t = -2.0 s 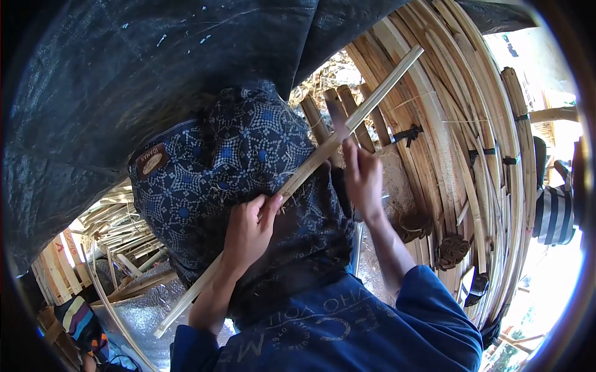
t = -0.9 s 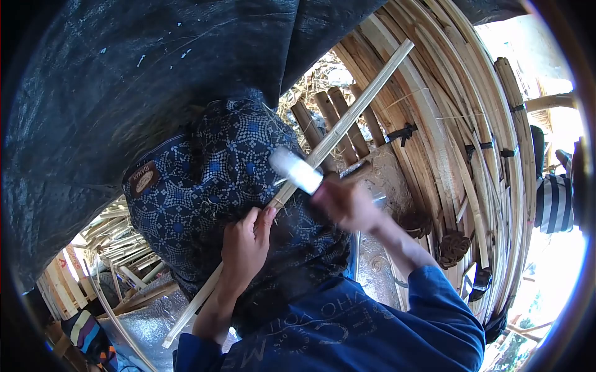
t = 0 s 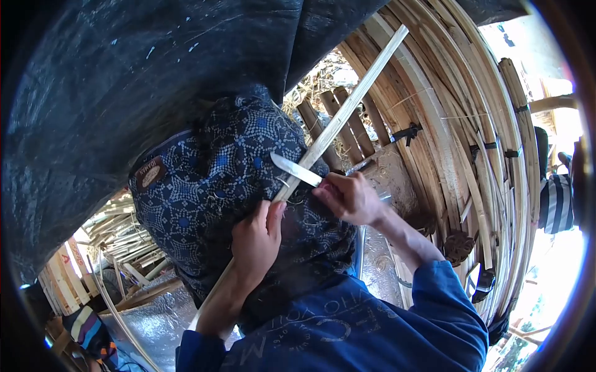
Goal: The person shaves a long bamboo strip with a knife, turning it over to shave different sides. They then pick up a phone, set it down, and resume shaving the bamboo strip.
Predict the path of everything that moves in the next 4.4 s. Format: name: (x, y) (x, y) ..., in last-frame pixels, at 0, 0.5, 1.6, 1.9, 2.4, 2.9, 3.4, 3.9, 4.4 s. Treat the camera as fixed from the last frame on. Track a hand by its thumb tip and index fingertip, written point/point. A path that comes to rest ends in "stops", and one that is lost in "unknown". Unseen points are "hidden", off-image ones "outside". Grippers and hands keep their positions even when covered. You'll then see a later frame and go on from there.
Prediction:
long bamboo strip: (295, 179) (296, 181) (287, 164) (295, 158) (292, 160) (292, 155) (290, 158) (277, 183) (280, 178)
knife with pink handle: (314, 180) (320, 170) (311, 156) (340, 120) (316, 135) (292, 178) (307, 142) (333, 134) (355, 121)
left hand: (281, 207)/(276, 215) (283, 210)/(276, 211) (263, 222)/(255, 229) (271, 209)/(264, 216) (271, 209)/(264, 216) (269, 206)/(262, 213) (269, 207)/(262, 213) (233, 227)/(225, 233) (262, 208)/(247, 208)
right hand: (318, 193)/(322, 197) (321, 187)/(332, 194) (311, 169)/(321, 184) (328, 142)/(338, 163) (323, 143)/(323, 153) (308, 170)/(318, 170) (315, 154)/(322, 158) (334, 141)/(340, 164) (349, 133)/(345, 153)

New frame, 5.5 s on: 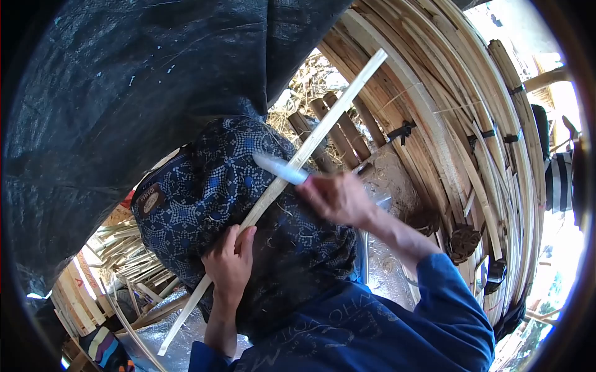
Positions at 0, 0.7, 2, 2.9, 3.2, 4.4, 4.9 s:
long bamboo strip: (270, 195) (270, 195) (223, 239) (223, 247) (207, 269) (250, 215) (217, 266)
knife with pink handle: (297, 177) (337, 112) (286, 185) (286, 183) (283, 188) (281, 192) (285, 183)
left hand: (252, 227)/(240, 229) (249, 230)/(239, 232) (212, 264)/(201, 248) (213, 272)/(204, 257) (199, 292)/(187, 277) (250, 226)/(244, 211) (208, 289)/(198, 277)
right hand: (319, 164)/(325, 176) (339, 128)/(339, 144) (287, 194)/(304, 203) (287, 190)/(305, 201) (282, 196)/(301, 207) (282, 200)/(296, 207) (284, 191)/(300, 204)

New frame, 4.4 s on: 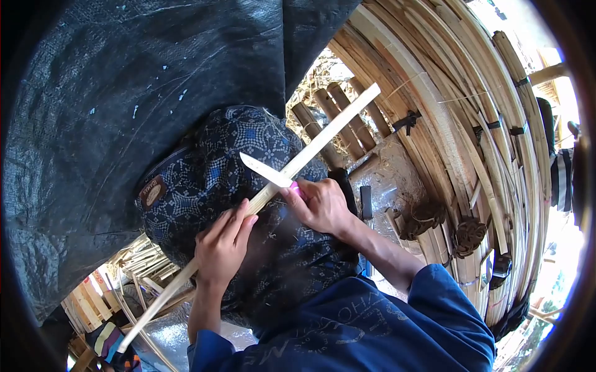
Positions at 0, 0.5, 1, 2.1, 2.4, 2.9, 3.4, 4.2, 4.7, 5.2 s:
long bamboo strip: (253, 206) (221, 258) (251, 212) (245, 215) (220, 253) (251, 207) (207, 275) (234, 246) (211, 285) (194, 299)
knife with pink handle: (284, 182) (288, 173) (287, 179) (286, 178) (290, 173) (285, 184) (278, 183) (272, 194) (282, 178) (286, 176)
left hand: (253, 217)/(247, 202) (212, 282)/(202, 270) (258, 218)/(251, 204) (240, 228)/(234, 217) (204, 279)/(195, 272) (252, 214)/(247, 200) (193, 303)/(184, 292) (220, 277)/(211, 267) (191, 322)/(184, 314) (186, 330)/(177, 324)
right hand: (285, 190)/(300, 198) (287, 181)/(304, 195) (286, 190)/(304, 198) (285, 188)/(301, 196) (289, 178)/(306, 193) (283, 191)/(303, 202) (280, 190)/(307, 201) (277, 204)/(294, 206) (282, 193)/(303, 201) (287, 182)/(305, 196)

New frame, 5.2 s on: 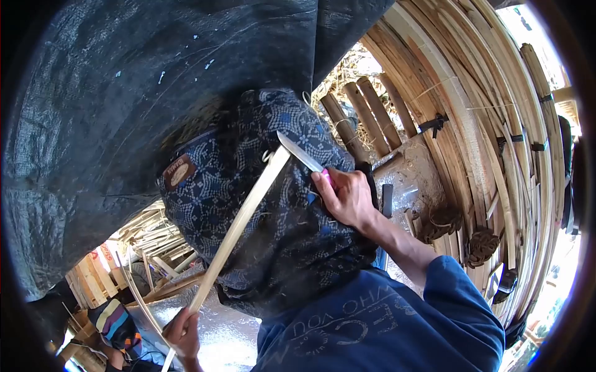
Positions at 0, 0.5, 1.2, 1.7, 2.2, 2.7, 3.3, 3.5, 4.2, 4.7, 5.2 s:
long bamboo strip: (207, 284) (256, 241) (261, 266) (249, 271) (248, 272) (273, 233) (248, 272) (241, 286) (242, 292) (240, 311) (235, 297)
knife with pink handle: (316, 167) (324, 168) (315, 165) (319, 164) (320, 177) (323, 174) (319, 164) (312, 177) (313, 175) (309, 182) (320, 171)
left hand: (194, 314)/(187, 307) (243, 268)/(235, 258) (257, 286)/(250, 275) (233, 308)/(227, 303) (233, 301)/(227, 300) (260, 258)/(249, 263) (234, 301)/(225, 308) (226, 319)/(219, 323) (229, 323)/(223, 327) (229, 343)/(225, 342) (224, 328)/(217, 332)
right hand: (317, 173)/(332, 188) (322, 177)/(335, 188) (319, 173)/(327, 191) (316, 176)/(334, 190) (319, 185)/(337, 195) (324, 182)/(341, 194) (314, 174)/(331, 187) (311, 186)/(330, 193) (312, 186)/(333, 194) (309, 192)/(330, 198) (317, 183)/(334, 191)

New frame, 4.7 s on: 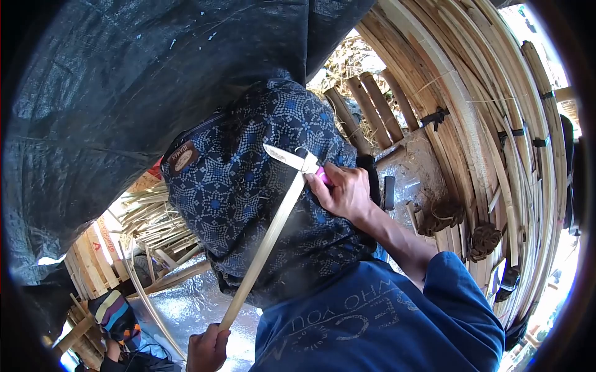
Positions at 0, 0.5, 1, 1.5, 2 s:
long bamboo strip: (239, 298) (234, 283) (233, 280) (237, 256) (271, 213)
knife with pink handle: (310, 167) (321, 157) (324, 154) (331, 136) (323, 160)
left hand: (226, 331)/(223, 329) (221, 314)/(215, 318) (219, 308)/(212, 310) (223, 282)/(215, 290) (262, 229)/(256, 239)
right hand: (309, 177)/(331, 184) (317, 168)/(335, 178) (321, 166)/(335, 173) (328, 147)/(340, 160) (321, 169)/(341, 179)

